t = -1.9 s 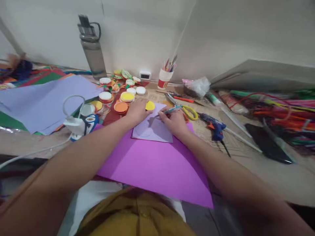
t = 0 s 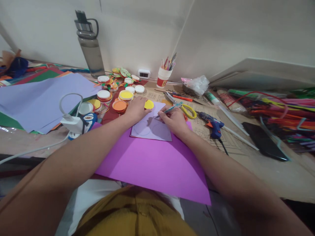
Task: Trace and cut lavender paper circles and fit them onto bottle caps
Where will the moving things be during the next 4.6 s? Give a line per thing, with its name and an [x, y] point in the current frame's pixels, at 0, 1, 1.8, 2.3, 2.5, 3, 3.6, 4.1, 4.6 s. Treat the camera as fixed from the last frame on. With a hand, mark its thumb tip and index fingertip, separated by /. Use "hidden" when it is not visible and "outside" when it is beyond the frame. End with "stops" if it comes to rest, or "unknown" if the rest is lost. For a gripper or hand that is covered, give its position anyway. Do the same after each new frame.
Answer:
yellow round template disc: [149, 104] [146, 96] [143, 112] stops
teal patterned pen: [170, 109] [185, 103] [174, 108] [173, 109] [173, 109] [172, 110] [172, 110] [171, 109] [189, 102]
left hand: [151, 109]/[148, 101] [148, 103]/[148, 95] [142, 109]/[143, 106] [141, 116]/[143, 108] stops
right hand: [159, 112]/[160, 116] [172, 102]/[170, 102] [163, 109]/[161, 110] [162, 110]/[160, 111] [161, 111]/[160, 112] [161, 112]/[159, 112] [160, 112]/[159, 113] [159, 111]/[157, 111] [174, 98]/[173, 101]

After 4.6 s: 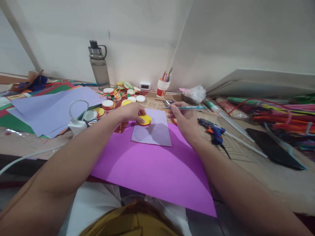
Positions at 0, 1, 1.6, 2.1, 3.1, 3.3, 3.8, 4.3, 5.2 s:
teal patterned pen: [186, 108] [169, 116] [165, 107] [164, 110] [166, 115] [165, 117] [163, 119] [167, 116] [156, 126]
right hand: [172, 104]/[171, 107] [158, 116]/[158, 118] [155, 110]/[155, 114] [155, 113]/[156, 118] [155, 118]/[156, 122] [151, 121]/[152, 124] [151, 122]/[152, 125] [155, 119]/[156, 122] [145, 126]/[144, 128]

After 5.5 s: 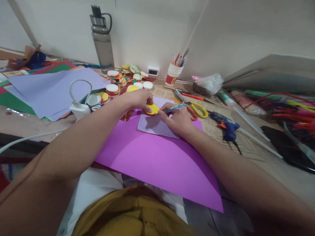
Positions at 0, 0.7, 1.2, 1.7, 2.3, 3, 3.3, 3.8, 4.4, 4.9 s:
teal patterned pen: [172, 109] [175, 93] [166, 89] [169, 94] [175, 95] [169, 109] [169, 108] [170, 108] [173, 106] [155, 87]
left hand: [150, 112]/[151, 106] [147, 111]/[150, 105] [148, 112]/[149, 104] [148, 111]/[148, 104] [148, 111]/[148, 104] [148, 110]/[149, 103] [148, 110]/[150, 108] [155, 114]/[153, 111] [167, 128]/[156, 109] [172, 133]/[156, 111]
right hand: [160, 111]/[159, 115] [164, 95]/[164, 100] [156, 96]/[156, 101] [160, 98]/[161, 102] [164, 98]/[164, 103] [159, 105]/[155, 106] [160, 105]/[155, 105] [161, 104]/[156, 104] [160, 102]/[157, 104] [143, 93]/[146, 102]

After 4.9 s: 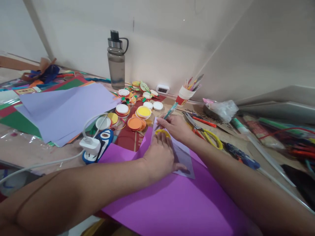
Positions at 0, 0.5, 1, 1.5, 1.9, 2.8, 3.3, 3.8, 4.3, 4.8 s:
teal patterned pen: [169, 113] [163, 114] [161, 110] [173, 112] [177, 112] [157, 115] [167, 109] [167, 111] [177, 114] [190, 120]
left hand: [186, 168]/[168, 136] [185, 168]/[169, 137] [185, 168]/[168, 137] [184, 167]/[168, 135] [184, 169]/[169, 136] [185, 169]/[170, 140] [185, 169]/[169, 137] [183, 168]/[169, 137] [182, 166]/[168, 135] [178, 151]/[166, 139]
right hand: [157, 118]/[158, 126] [153, 120]/[158, 130] [153, 118]/[160, 127] [163, 117]/[163, 125] [165, 116]/[164, 123] [150, 122]/[160, 130] [157, 115]/[159, 124] [157, 117]/[158, 124] [165, 117]/[165, 125] [176, 122]/[173, 128]

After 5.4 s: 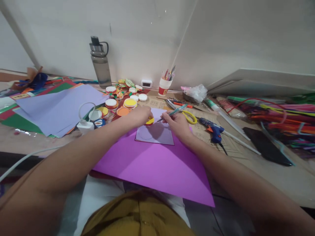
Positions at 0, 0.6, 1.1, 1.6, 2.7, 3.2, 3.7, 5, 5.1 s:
yellow round template disc: [150, 121] [146, 122] [149, 122] [150, 116] [151, 117] [151, 117] [151, 117] [157, 117] [157, 117]
teal patterned pen: [174, 112] [158, 130] [173, 123] [174, 121] [172, 148] [179, 141] [186, 135] [182, 112] [182, 112]
folded lavender paper: [156, 129] [156, 129] [156, 129] [156, 129] [153, 125] [157, 121] [161, 120] stops
left hand: [147, 118]/[149, 121] [146, 119]/[151, 121] [147, 124]/[151, 121] [148, 121]/[150, 115] unknown
right hand: [163, 113]/[161, 120] [148, 127]/[144, 127] [159, 120]/[157, 120] [161, 118]/[159, 118] [173, 145]/[159, 138] [181, 139]/[165, 131] [184, 135]/[171, 128] [172, 104]/[170, 107] [172, 104]/[169, 108]

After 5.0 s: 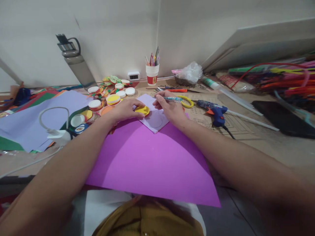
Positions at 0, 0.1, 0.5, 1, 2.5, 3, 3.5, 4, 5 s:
teal patterned pen: [169, 99] [169, 99] [169, 99] [165, 98] [163, 99] [167, 98] stops
right hand: [155, 92]/[156, 97] [155, 92]/[155, 97] [154, 94]/[154, 98] [153, 97]/[154, 102] [154, 101]/[157, 105] [156, 101]/[158, 104] [156, 99]/[159, 103] [155, 100]/[159, 104] [154, 102]/[158, 106]

